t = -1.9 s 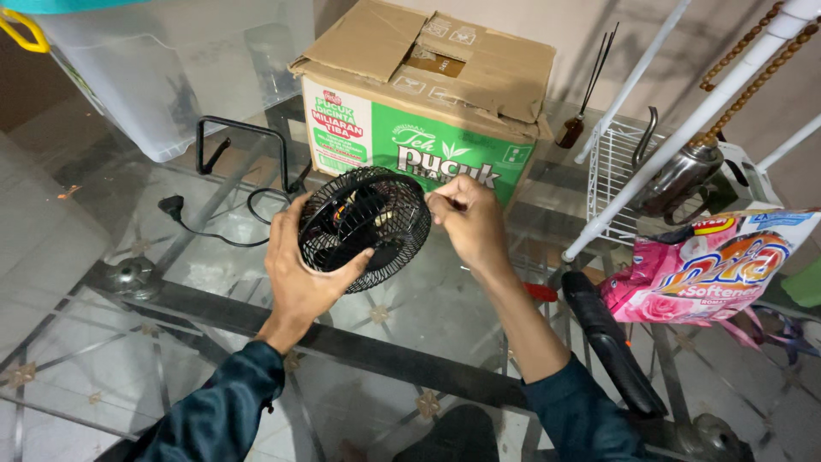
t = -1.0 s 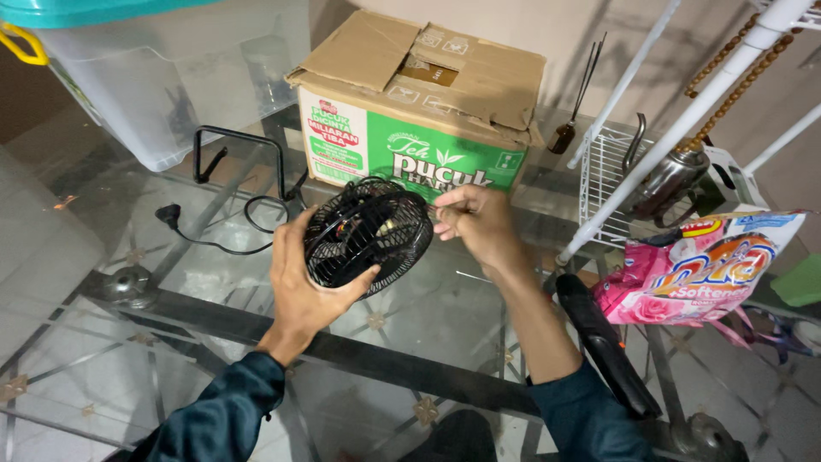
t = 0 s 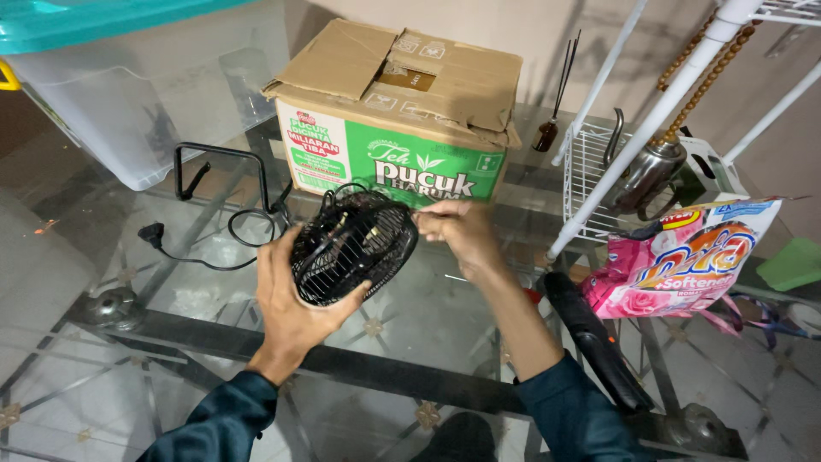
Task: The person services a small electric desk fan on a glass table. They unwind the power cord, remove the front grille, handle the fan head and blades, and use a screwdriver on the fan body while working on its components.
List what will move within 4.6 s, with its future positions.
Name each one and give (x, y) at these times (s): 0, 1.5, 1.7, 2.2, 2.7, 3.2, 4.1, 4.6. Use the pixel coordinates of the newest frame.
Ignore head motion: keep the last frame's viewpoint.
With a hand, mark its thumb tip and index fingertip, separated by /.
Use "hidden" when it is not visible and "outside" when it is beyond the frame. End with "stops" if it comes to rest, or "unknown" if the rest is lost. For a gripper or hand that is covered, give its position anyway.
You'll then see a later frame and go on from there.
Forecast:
small black desk fan: (354, 245) (346, 254) (344, 248) (325, 266) (310, 258) (316, 255) (312, 257) (310, 257)
small thin metal screwdriver: (428, 214) (406, 235) (394, 240) (385, 268) (380, 290) (373, 289) stops
left hand: (363, 283)/(300, 227) (342, 295)/(309, 221) (361, 293)/(310, 214) (334, 312)/(305, 226) (319, 306)/(315, 257) (326, 301)/(322, 256) stops
right hand: (416, 220)/(413, 212) (405, 243)/(397, 234) (392, 247)/(388, 245) (376, 270)/(376, 265) (369, 288)/(375, 280) (358, 286)/(363, 278) stops

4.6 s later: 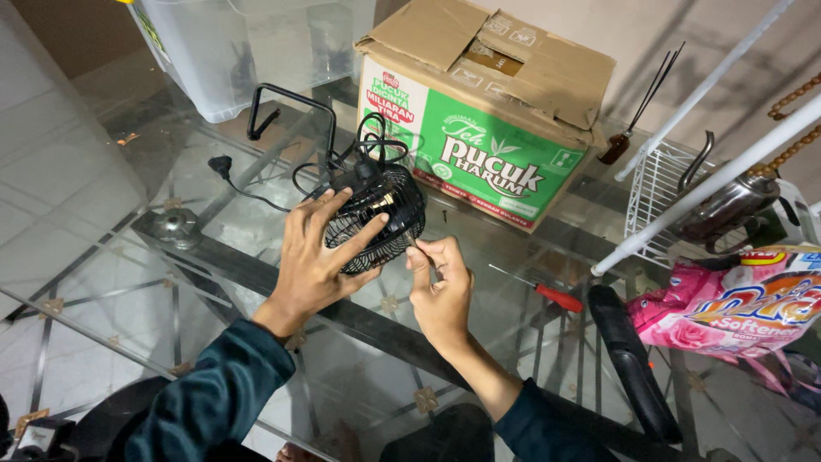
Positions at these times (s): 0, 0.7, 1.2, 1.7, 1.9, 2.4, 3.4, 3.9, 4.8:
small thin metal screwdriver: (422, 255) (426, 257) (414, 250) (410, 243) (417, 251) (416, 245) (406, 239) (404, 240) (413, 241)
left hand: (376, 267)/(384, 220) (374, 270)/(388, 222) (369, 262)/(376, 215) (370, 257)/(371, 211) (370, 255)/(368, 209) (371, 259)/(372, 212) (369, 254)/(368, 205) (368, 251)/(365, 203) (371, 254)/(372, 207)
right hand: (412, 249)/(419, 249) (409, 253)/(418, 254) (410, 249)/(411, 249) (408, 249)/(412, 245) (399, 249)/(408, 239) (405, 250)/(419, 249) (402, 250)/(410, 239) (403, 247)/(403, 239) (405, 246)/(409, 230)

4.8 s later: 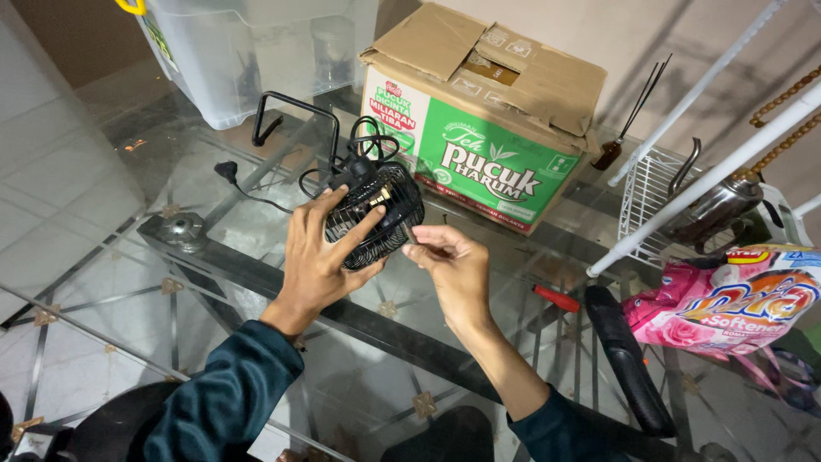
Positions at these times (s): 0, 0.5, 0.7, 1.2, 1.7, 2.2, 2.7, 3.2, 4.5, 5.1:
right hand: (410, 247)/(413, 232) (408, 243)/(416, 243) (417, 244)/(411, 240) (408, 246)/(414, 240) (407, 245)/(428, 248) (408, 242)/(411, 241) (410, 242)/(415, 231) (410, 239)/(419, 236) (408, 237)/(407, 225) (419, 237)/(438, 234)

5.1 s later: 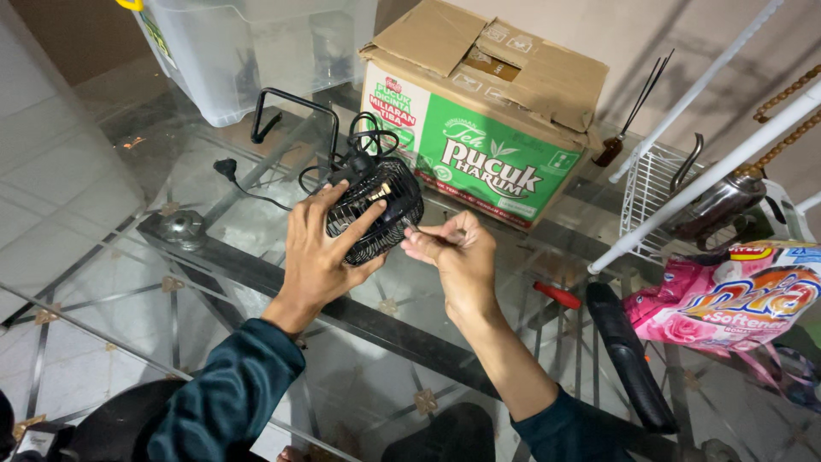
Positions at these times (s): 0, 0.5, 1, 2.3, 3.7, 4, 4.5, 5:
small black desk fan: (372, 208) (377, 213) (357, 197) (344, 195) stops
small thin metal screwdriver: (427, 236) (455, 221) (420, 264) (495, 222) hidden hidden (483, 209) (427, 225)
left hand: (378, 251)/(382, 204) (384, 266)/(396, 216) (370, 251)/(378, 200) (360, 249)/(372, 196) (360, 249)/(372, 197) (359, 247)/(372, 196) (360, 248)/(371, 195) (359, 245)/(365, 193)
right hand: (420, 234)/(438, 231) (454, 213)/(445, 211) (392, 267)/(393, 256) (476, 223)/(479, 221) (532, 256)/(531, 249) (474, 217)/(473, 217) (475, 209)/(478, 203) (432, 236)/(421, 223)

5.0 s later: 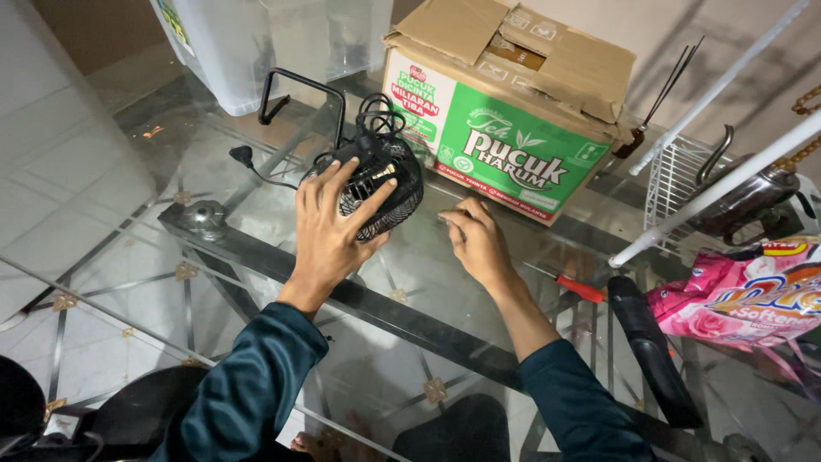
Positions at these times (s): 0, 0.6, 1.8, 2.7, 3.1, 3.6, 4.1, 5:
small black desk fan: (369, 184) (357, 187) (362, 193) (376, 199) (382, 201) (386, 198) stops
small thin metal screwdriver: (449, 217) (449, 221) (456, 216) (469, 180) (401, 242) (382, 253) stops
left hand: (383, 236)/(392, 183) (360, 201)/(307, 151) (333, 182)/(310, 165) (340, 189)/(317, 163) (355, 190)/(344, 188) (360, 195)/(339, 194) stops
right hand: (454, 227)/(443, 214) (452, 229)/(444, 213) (450, 217)/(451, 210) (478, 181)/(471, 172) (398, 245)/(390, 236) (384, 257)/(377, 247) (387, 255)/(375, 250) (387, 262)/(375, 251)

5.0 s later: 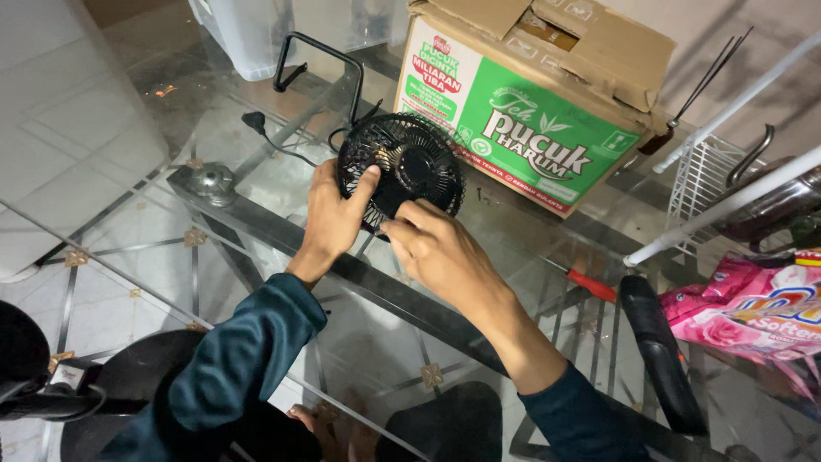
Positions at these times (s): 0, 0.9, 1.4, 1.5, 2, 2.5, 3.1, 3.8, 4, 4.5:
small black desk fan: (400, 173) (401, 164) (402, 156) (406, 156) (428, 136) (409, 128) (390, 132) (356, 136) (354, 154) (363, 155)
small thin metal screwdriver: (385, 232) (389, 226) hidden hidden hidden hidden (440, 149) (402, 189) (407, 184) (415, 189)
left hand: (373, 170)/(350, 166) (384, 173)/(356, 165) (377, 171)/(350, 161) (379, 173)/(352, 165) (442, 147)/(370, 156) (405, 118)/(379, 160) (367, 131)/(408, 156) (351, 138)/(345, 162) (351, 155)/(334, 182) (366, 169)/(339, 181)
right hand: (395, 240)/(384, 227) (416, 243)/(395, 225) (401, 220)/(397, 201) (411, 218)/(407, 202) (445, 190)/(450, 182) (457, 162)/(460, 152) (425, 149)/(434, 137) (391, 184)/(406, 172) (393, 181)/(408, 171) (401, 190)/(413, 177)

